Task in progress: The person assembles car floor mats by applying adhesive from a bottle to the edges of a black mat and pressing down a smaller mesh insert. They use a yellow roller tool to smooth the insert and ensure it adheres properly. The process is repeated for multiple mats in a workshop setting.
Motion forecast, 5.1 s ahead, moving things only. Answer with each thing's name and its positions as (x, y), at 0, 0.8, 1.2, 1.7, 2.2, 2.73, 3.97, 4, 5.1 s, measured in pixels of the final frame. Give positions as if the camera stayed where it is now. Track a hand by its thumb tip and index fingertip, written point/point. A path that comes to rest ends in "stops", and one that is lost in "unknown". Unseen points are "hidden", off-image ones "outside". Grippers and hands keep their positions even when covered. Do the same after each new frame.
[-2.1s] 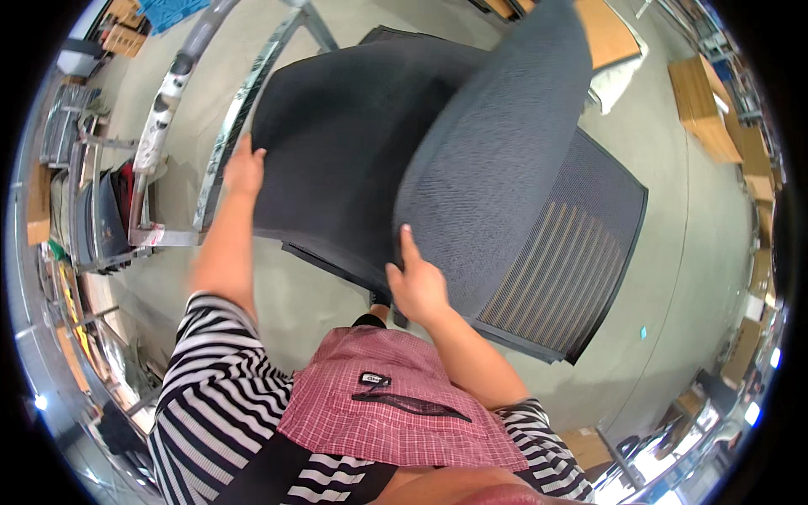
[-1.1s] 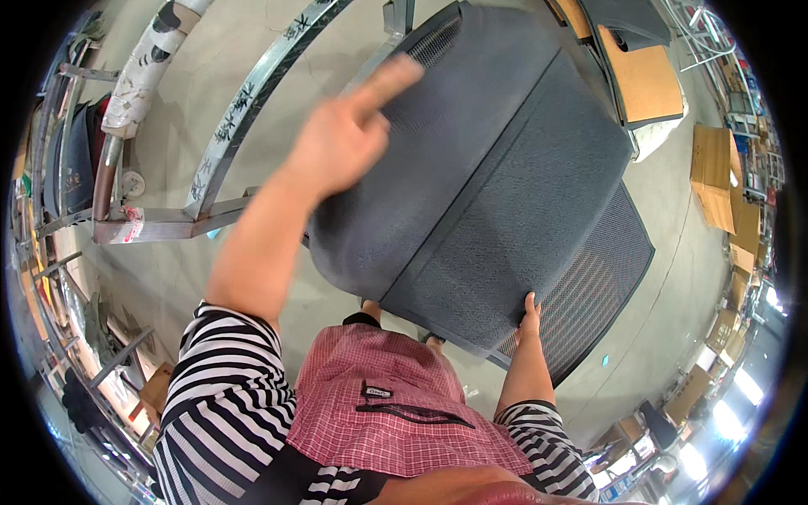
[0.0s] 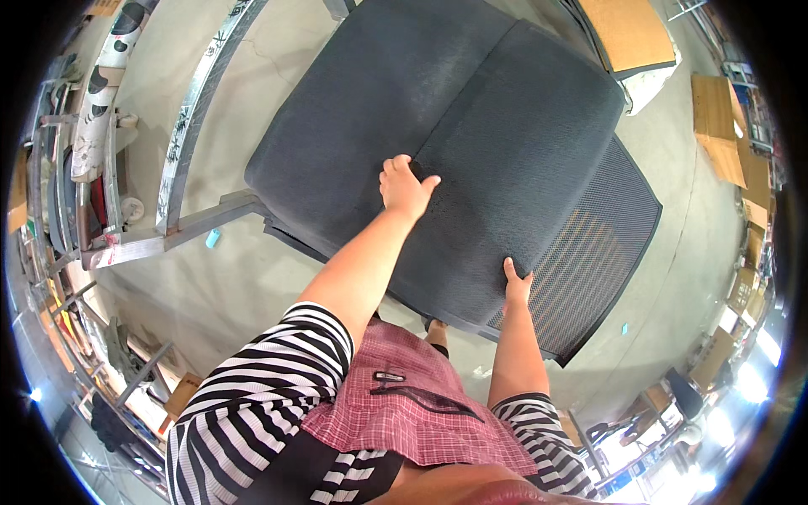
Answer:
folded black mesh car mats: (448, 158) (419, 145) (426, 161) (492, 198) (498, 205) (553, 293) outside outside outside
left hand: (434, 180)/(406, 159) (328, 122)/(306, 105) (302, 138)/(274, 132) (379, 228)/(355, 212) (400, 227)/(376, 214) (433, 220)/(427, 161) outside outside outside
right hand: (507, 260)/(530, 272) (478, 238)/(507, 241) (490, 240)/(507, 237) (560, 309)/(567, 305) (540, 305)/(545, 308) (594, 341)/(605, 326) outside outside outside

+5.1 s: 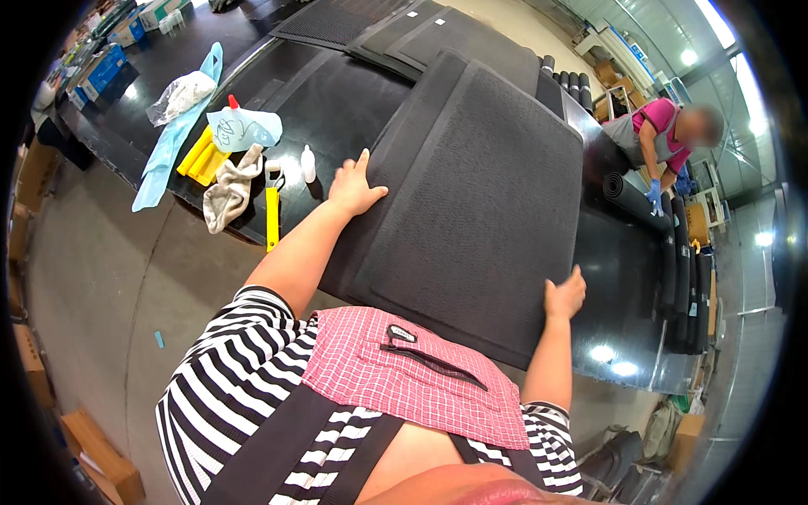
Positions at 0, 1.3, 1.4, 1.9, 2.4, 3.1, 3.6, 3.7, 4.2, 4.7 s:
folded black mesh car mats: (467, 208) (449, 222) (484, 232) (518, 254) (529, 253) (474, 220) (473, 199) (469, 201) stops
left hand: (385, 191)/(362, 150) (370, 186)/(359, 158) (375, 187)/(365, 159) (369, 187)/(363, 161) (361, 184)/(356, 158) (371, 186)/(364, 154) (377, 190)/(377, 159) stops
right hand: (546, 278)/(569, 268) (550, 219)/(545, 222) (655, 236)/(647, 234) (719, 315)/(716, 305) (740, 277)/(739, 245) (492, 209)/(474, 188) (429, 200)/(425, 180) (426, 197)/(422, 186) (399, 225)/(401, 208) (397, 224)/(406, 207)

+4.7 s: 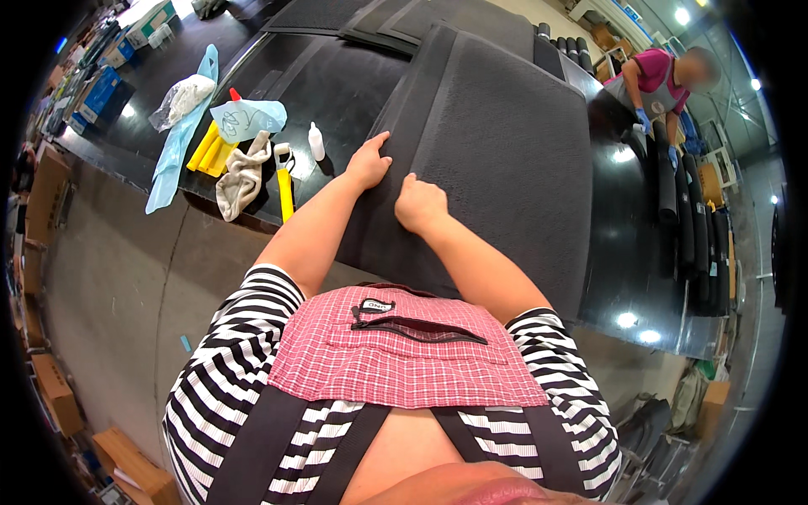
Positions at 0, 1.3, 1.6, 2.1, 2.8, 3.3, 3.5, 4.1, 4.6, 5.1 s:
folded black mesh car mats: (477, 170) (476, 172) (466, 154) stops
small white glue bottle: (316, 143) (316, 143) (316, 143) (328, 145) (324, 151) (321, 151) (323, 151) (320, 149) (326, 152) (334, 143)
left hand: (388, 159)/(385, 132) (386, 184)/(385, 163) (286, 222)/(288, 213) (228, 199)/(230, 195) (175, 107)/(174, 106) (180, 107)/(182, 111) (180, 110)/(180, 113) (182, 113)/(176, 113) (179, 119)/(175, 124) (183, 128)/(183, 130)
right hand: (408, 192)/(415, 176) (387, 190)/(413, 170) (395, 190)/(414, 166) (326, 155)/(342, 137) (331, 164)/(336, 154) (327, 166)/(332, 156) (329, 166)/(334, 156) (327, 166)/(332, 155) (331, 166)/(337, 155) (337, 154)/(352, 144)

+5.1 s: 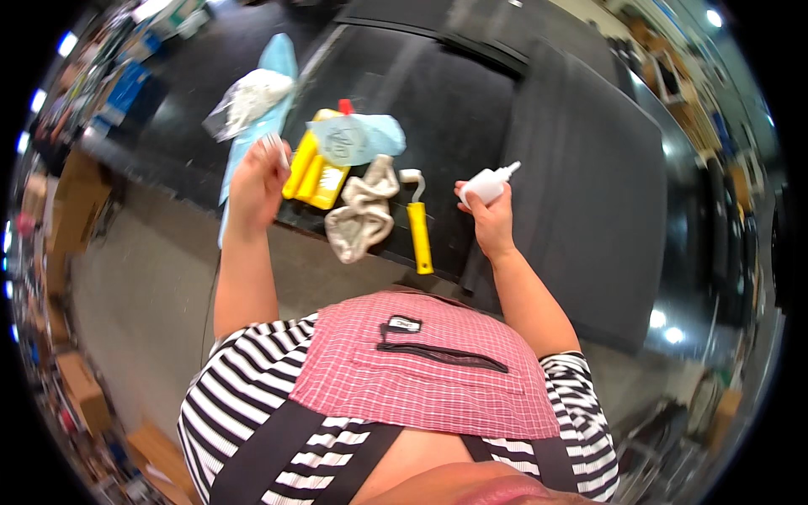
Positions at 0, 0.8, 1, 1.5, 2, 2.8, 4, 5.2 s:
small white glue bottle: (486, 187) (597, 189) (583, 155) (571, 146) (567, 134) (571, 132) (560, 130) (565, 141)
small white labels: (275, 151) (530, 199) (522, 193) stops
left hand: (277, 145)/(277, 147) (526, 202)/(525, 201) (518, 192)/(521, 189) stops
right hand: (472, 189)/(485, 178) (597, 177)/(583, 176) (569, 148)/(565, 148) (557, 141)/(553, 143) (555, 129)/(551, 131) (555, 130)/(557, 132) (547, 126)/(549, 128) (552, 137)/(551, 139)

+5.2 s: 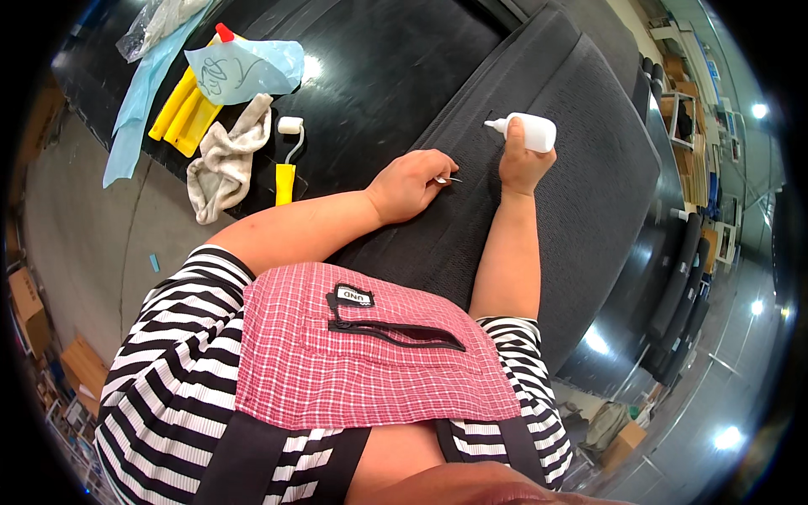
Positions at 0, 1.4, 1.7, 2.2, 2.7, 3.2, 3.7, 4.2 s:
small white glue bottle: (528, 131) (528, 133) (523, 131) (528, 133) (531, 125) (532, 126) (532, 131) (571, 156)
right hand: (516, 119)/(514, 121) (516, 124)/(515, 126) (511, 122)/(510, 124) (517, 123)/(517, 127) (519, 114)/(519, 116) (521, 115)/(521, 118) (521, 119)/(519, 122) (569, 143)/(561, 141)

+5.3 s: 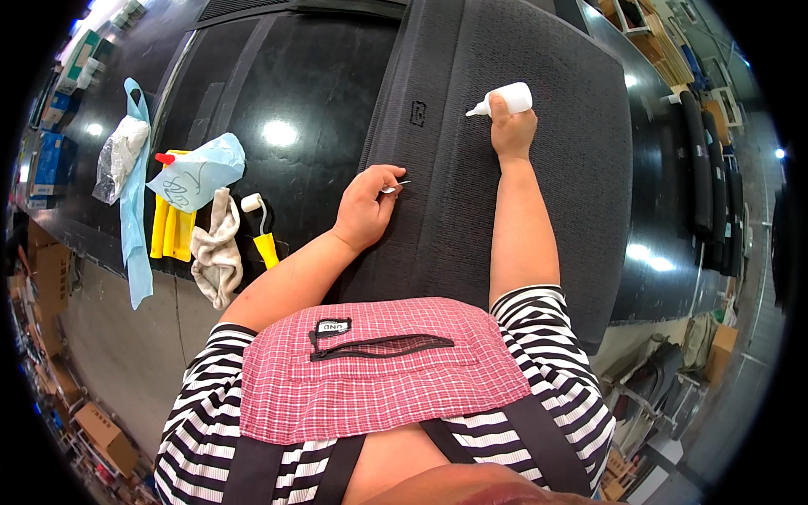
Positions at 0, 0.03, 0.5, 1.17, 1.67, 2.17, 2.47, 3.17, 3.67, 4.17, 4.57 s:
small white glue bottle: (505, 101) (505, 101) (505, 112) (518, 109) (516, 119) (509, 119) (517, 120) (515, 106) (512, 112) (528, 117) (352, 109)
small white labels: (394, 188) (394, 188) (394, 188) (393, 188) (394, 188) (392, 188) (393, 188) (392, 188) (393, 188) (392, 188) (369, 195)
left hand: (395, 186)/(393, 186) (395, 186)/(393, 186) (395, 186)/(392, 184) (395, 187)/(392, 185) (396, 185)/(392, 185) (395, 186)/(392, 185) (395, 185)/(393, 185) (395, 186)/(392, 186) (395, 187)/(392, 185) (395, 188)/(392, 185) (376, 204)/(371, 204)
right hand: (494, 94)/(494, 97) (494, 94)/(493, 98) (492, 105)/(490, 107) (505, 100)/(506, 104) (504, 112)/(502, 114) (494, 113)/(494, 115) (504, 113)/(502, 115) (501, 97)/(504, 102) (499, 104)/(498, 107) (516, 105)/(511, 106) (366, 91)/(347, 114)

